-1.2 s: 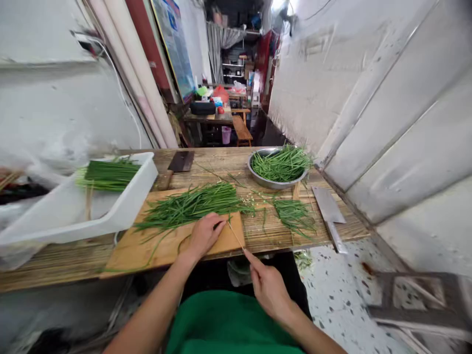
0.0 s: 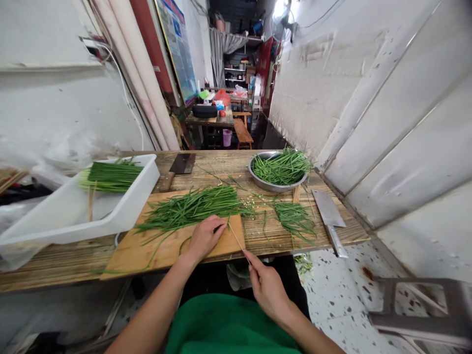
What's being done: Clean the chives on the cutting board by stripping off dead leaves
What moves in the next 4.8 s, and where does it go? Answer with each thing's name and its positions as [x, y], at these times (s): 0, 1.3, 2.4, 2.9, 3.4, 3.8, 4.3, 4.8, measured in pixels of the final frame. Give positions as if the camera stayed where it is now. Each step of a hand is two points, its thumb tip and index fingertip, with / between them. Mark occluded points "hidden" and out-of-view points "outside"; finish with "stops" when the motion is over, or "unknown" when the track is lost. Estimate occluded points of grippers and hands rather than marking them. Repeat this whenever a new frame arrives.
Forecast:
thin bamboo skewer: [244, 252] [253, 253] [251, 254] [251, 254] [250, 247] [254, 248] stops
small bunch of chive strands: [193, 237] [244, 259] [245, 261] [245, 260] [244, 257] stops
left hand: [225, 225]/[229, 227] [233, 210]/[234, 212] [232, 212]/[235, 212] [232, 212]/[236, 213] [241, 241]/[247, 241] [234, 206]/[235, 206] stops
right hand: [252, 268]/[244, 252] [252, 249]/[249, 238] [249, 251]/[245, 241] [248, 250]/[245, 241] [248, 241]/[245, 231] [252, 240]/[249, 236] stops

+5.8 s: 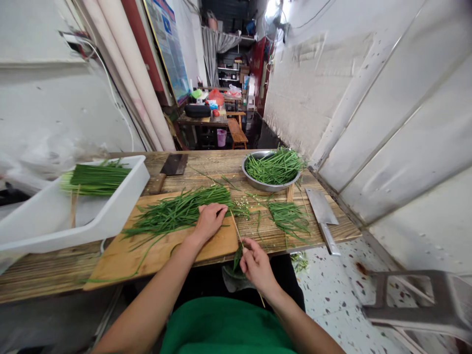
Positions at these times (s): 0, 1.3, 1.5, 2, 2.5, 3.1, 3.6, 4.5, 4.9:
thin bamboo skewer: [246, 254] [237, 233] [237, 233] [235, 234] [244, 250] stops
small bunch of chive strands: [237, 258] [225, 246] [225, 243] [225, 237] [218, 247] stops
left hand: [227, 209]/[229, 210] [231, 228]/[234, 220] [231, 228]/[233, 221] [231, 232]/[234, 228] [226, 208]/[228, 208] stops
right hand: [243, 247]/[239, 241] [236, 226]/[237, 229] [234, 227]/[236, 233] [235, 226]/[237, 234] [243, 242]/[246, 251] stops

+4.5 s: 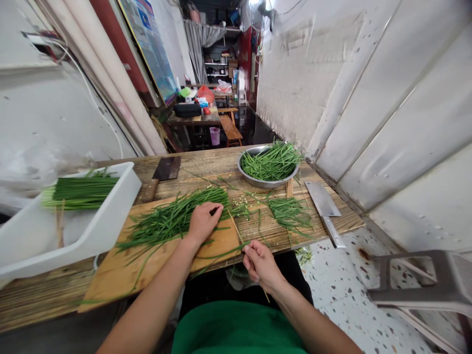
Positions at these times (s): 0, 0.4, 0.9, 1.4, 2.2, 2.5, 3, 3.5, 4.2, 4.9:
left hand: [221, 208]/[224, 208] [224, 210]/[226, 209] [224, 210]/[226, 210] [229, 214]/[231, 216] [222, 213]/[224, 212] [222, 209]/[224, 209] [222, 210]/[225, 210] [223, 210]/[225, 211] [233, 222]/[236, 225] [222, 216]/[220, 215]

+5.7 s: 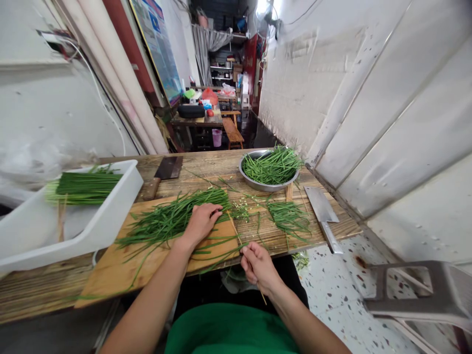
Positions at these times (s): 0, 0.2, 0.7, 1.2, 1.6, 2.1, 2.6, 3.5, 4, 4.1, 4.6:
left hand: [222, 214]/[224, 211] [222, 213]/[225, 213] [219, 209]/[222, 209] [221, 210]/[223, 214] [221, 210]/[224, 215] [222, 211]/[224, 216] [234, 225]/[236, 227] [221, 211]/[223, 211] stops

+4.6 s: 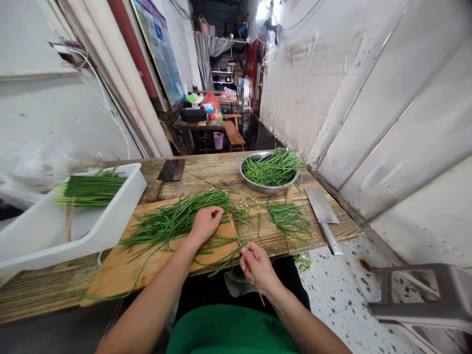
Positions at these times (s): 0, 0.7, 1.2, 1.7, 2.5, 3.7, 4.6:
left hand: [222, 212]/[225, 215] [232, 221]/[235, 223] [223, 214]/[222, 214] [224, 216]/[226, 212] [220, 214]/[224, 212] stops

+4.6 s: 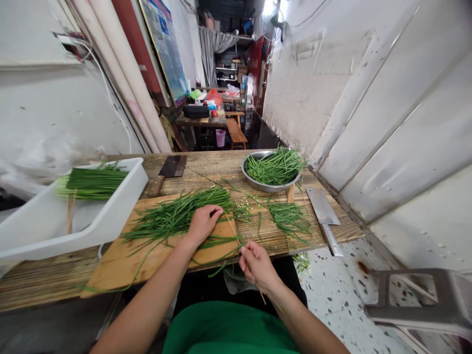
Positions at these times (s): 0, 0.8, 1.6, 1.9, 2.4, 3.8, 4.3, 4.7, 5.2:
thin bamboo skewer: [244, 256] [244, 250] [246, 257] [248, 258] [248, 260] [249, 262] stops
single chive leaf: hidden hidden hidden hidden [202, 214] [196, 202] [176, 189] [170, 177] [180, 185]
left hand: [222, 210]/[224, 213] [222, 211]/[222, 212] [219, 223]/[217, 225] [217, 219]/[214, 224] [207, 218]/[207, 219] [215, 207]/[213, 199] [189, 197]/[190, 197] [181, 186]/[183, 188] [186, 196]/[187, 198]
right hand: [241, 246]/[245, 253] [244, 241]/[245, 247] [246, 248]/[247, 254] [247, 250]/[249, 256] [247, 252]/[249, 258] [248, 254]/[249, 260] stops

